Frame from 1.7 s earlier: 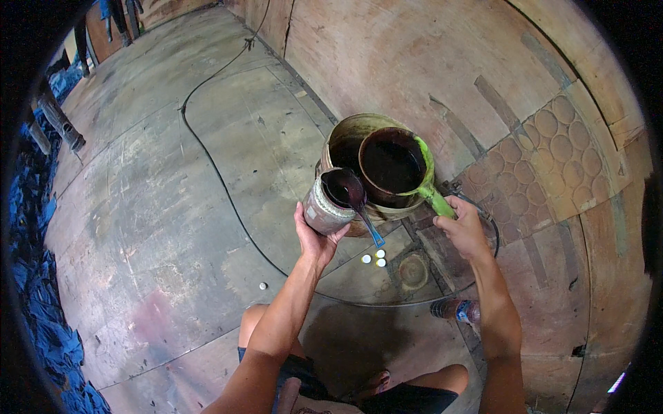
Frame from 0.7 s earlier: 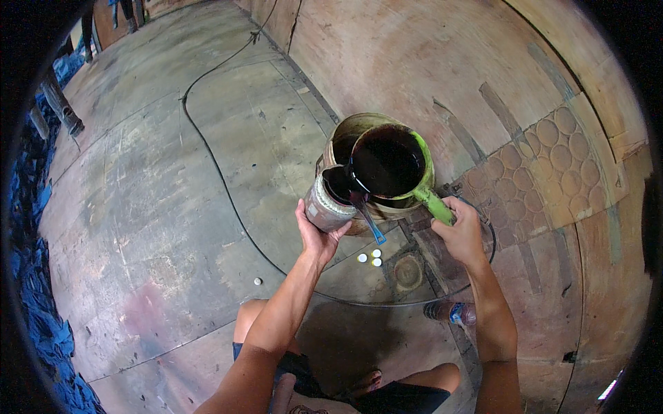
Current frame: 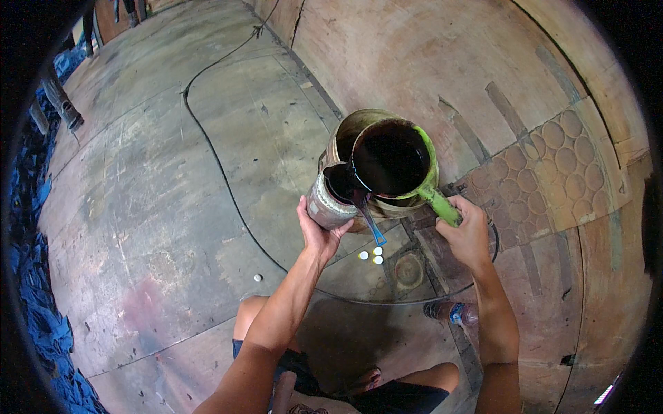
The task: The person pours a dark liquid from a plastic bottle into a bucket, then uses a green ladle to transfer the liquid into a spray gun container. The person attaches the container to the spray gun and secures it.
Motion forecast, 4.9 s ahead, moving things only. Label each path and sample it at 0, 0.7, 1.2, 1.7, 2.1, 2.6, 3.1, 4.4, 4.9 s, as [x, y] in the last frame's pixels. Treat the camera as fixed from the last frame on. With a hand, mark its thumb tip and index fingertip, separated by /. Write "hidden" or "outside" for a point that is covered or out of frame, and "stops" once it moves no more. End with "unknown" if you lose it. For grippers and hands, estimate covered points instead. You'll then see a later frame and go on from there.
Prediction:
green plastic ladle: [395, 162] [396, 162] [395, 160] [393, 157] [392, 156] [390, 155] [388, 156] [379, 159] [379, 159]

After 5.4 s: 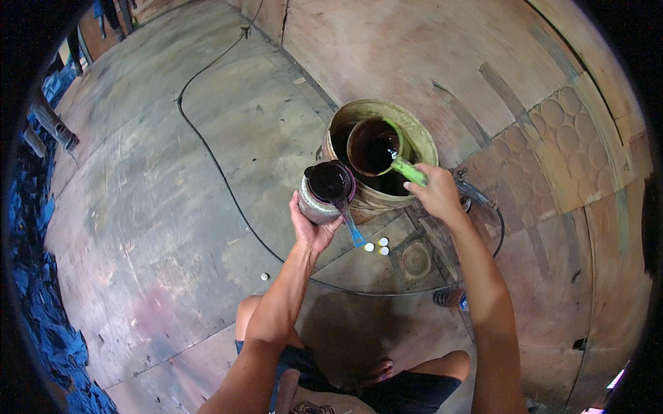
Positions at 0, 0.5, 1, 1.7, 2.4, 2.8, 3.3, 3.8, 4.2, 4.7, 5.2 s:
green plastic ladle: [377, 148] [378, 142] [388, 144] [434, 260] stops
metal spray gun cup: [323, 197] [332, 219] [363, 237] [377, 251] [386, 250] [388, 248] [388, 250] [389, 250] [391, 248] [392, 254] [397, 254]
small blue-handled strainer: [329, 185] [339, 209] [368, 234] [376, 250] [387, 248] [402, 245] [404, 248] [404, 250] [438, 259] stops
metal spray gun with lid and air hose: [466, 187] [466, 187] [466, 187] [466, 187] [466, 187] [466, 187] [466, 187] [466, 187] [466, 187] [466, 187] [450, 180]
left hand: [293, 190]/[325, 182] [303, 208]/[336, 203] [340, 224]/[372, 221] [357, 232]/[390, 236] [366, 231]/[393, 238] [368, 231]/[395, 239] [370, 230]/[396, 238] [369, 231]/[395, 238] [367, 232]/[394, 239] [369, 235]/[395, 243] [372, 235]/[398, 243]
right hand: [411, 183]/[417, 171] [394, 176]/[393, 175] [408, 183]/[411, 175] [423, 296]/[425, 292] [411, 296]/[411, 285] [398, 295]/[395, 286] [398, 295]/[398, 288] [400, 302]/[398, 295] [438, 286]/[433, 282] [468, 245]/[475, 240] [449, 188]/[453, 178]

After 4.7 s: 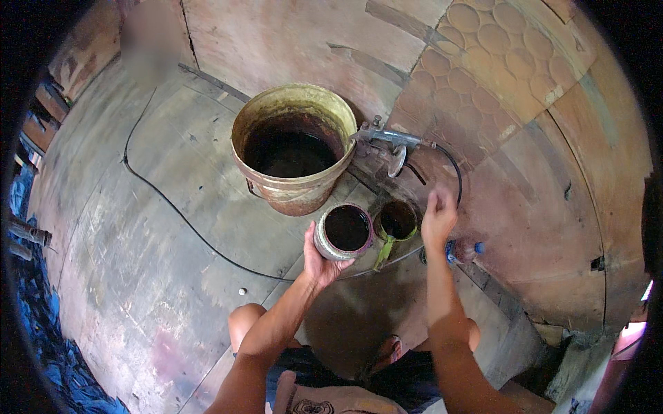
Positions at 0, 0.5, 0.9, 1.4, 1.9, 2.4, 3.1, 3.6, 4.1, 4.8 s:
metal spray gun cup: [343, 232] [347, 231] [347, 229] [364, 235] [373, 237] [384, 230] [500, 299] hidden hidden hidden
metal spray gun with lid and air hose: [390, 139] [379, 134] [402, 105] [410, 183] [414, 206] [440, 214] hidden hidden hidden hidden
left hand: [310, 221]/[344, 220] [313, 221]/[346, 218] [313, 220]/[343, 218] [331, 224]/[363, 225] [340, 226]/[373, 230] [346, 224]/[382, 218] [397, 266]/[469, 226] unknown
right hand: [428, 195]/[434, 187] [383, 144]/[386, 131] [405, 111]/[412, 115] [424, 197]/[424, 195] [422, 225]/[421, 218] [435, 235]/[437, 223] unknown

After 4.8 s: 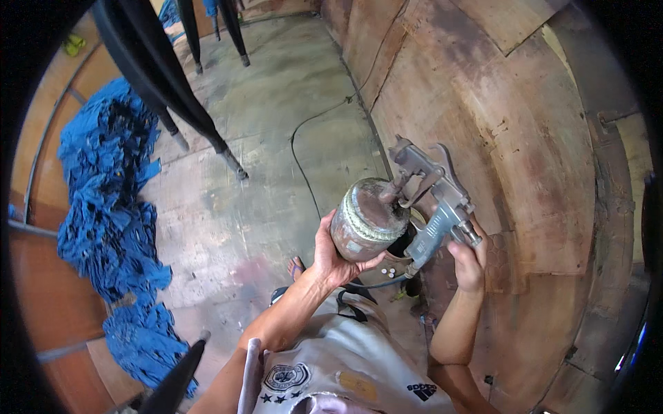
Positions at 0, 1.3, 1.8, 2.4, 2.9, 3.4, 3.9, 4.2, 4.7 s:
metal spray gun cup: [368, 219] [393, 219] [411, 230] [405, 213] [405, 199] [410, 189] [411, 190] [413, 192] [423, 201]
metal spray gun with lid and air hose: [436, 188] [465, 212] [478, 231] [472, 205] [469, 194] [473, 185] [470, 185] [464, 191] [466, 211]
left hand: [335, 210]/[372, 214] [365, 200]/[399, 215] [386, 208]/[414, 225] [380, 196]/[409, 209] [382, 177]/[409, 193] [388, 169]/[414, 185] [389, 170]/[415, 186] [391, 174]/[420, 189] [401, 180]/[433, 193]
right hand: [445, 244]/[439, 222] [435, 237]/[438, 220] [453, 253]/[457, 236] [447, 229]/[444, 215] [448, 216]/[452, 201] [456, 200]/[447, 189] [454, 203]/[459, 188] [466, 199]/[474, 187] [494, 196]/[493, 196]

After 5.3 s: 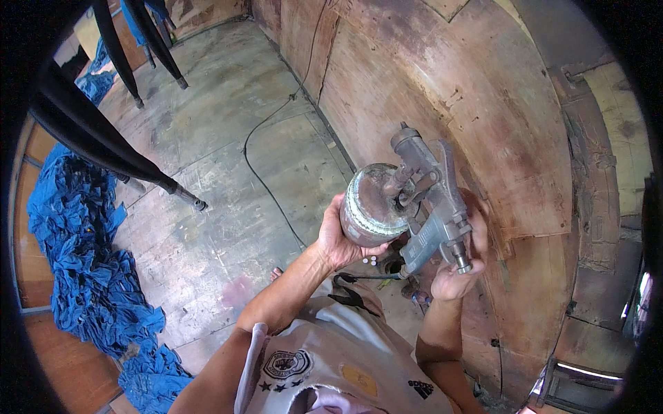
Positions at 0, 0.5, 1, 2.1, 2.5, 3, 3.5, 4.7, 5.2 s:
metal spray gun cup: [376, 205] [376, 215] [376, 219] [372, 214] [371, 214] [382, 214] [389, 217] [381, 216] [376, 217]
metal spray gun with lid and air hose: [437, 196] [442, 213] [447, 218] [440, 210] [436, 207] [448, 209] [450, 213] [440, 211] [433, 212]
left hand: [343, 193]/[383, 198] [343, 200]/[382, 205] [344, 200]/[383, 207] [338, 198]/[376, 205] [336, 199]/[375, 206] [352, 196]/[388, 206] [361, 200]/[398, 210] [352, 201]/[387, 210] [347, 201]/[384, 208]
right hand: [486, 269]/[456, 196] [446, 253]/[418, 227] [465, 259]/[418, 232] [450, 304]/[441, 225] [424, 264]/[423, 230] [418, 250]/[421, 217] [420, 258]/[428, 219] [416, 250]/[415, 228] [410, 253]/[414, 212]

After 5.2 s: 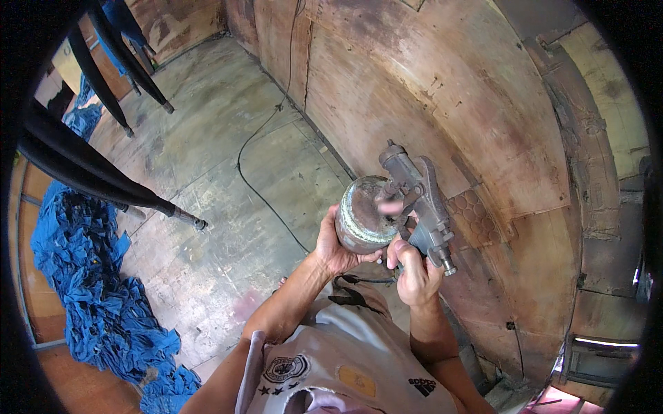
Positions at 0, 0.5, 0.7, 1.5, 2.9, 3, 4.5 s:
metal spray gun cup: [369, 215] [368, 215] [367, 215] [368, 220] [391, 235] [392, 232] [425, 164]
metal spray gun with lid and air hose: [423, 202] [421, 202] [420, 201] [433, 211] [465, 226] [467, 222] [562, 76]
left hand: [339, 203]/[376, 205] [338, 203]/[375, 204] [337, 204]/[373, 206] [329, 204]/[373, 206] [358, 213]/[397, 219] [357, 211]/[397, 217] [379, 149]/[420, 154]
right hand: [402, 246]/[400, 205] [406, 242]/[398, 208] [406, 243]/[398, 211] [412, 244]/[404, 230] [461, 265]/[463, 191] [464, 260]/[462, 187] [596, 88]/[555, 63]

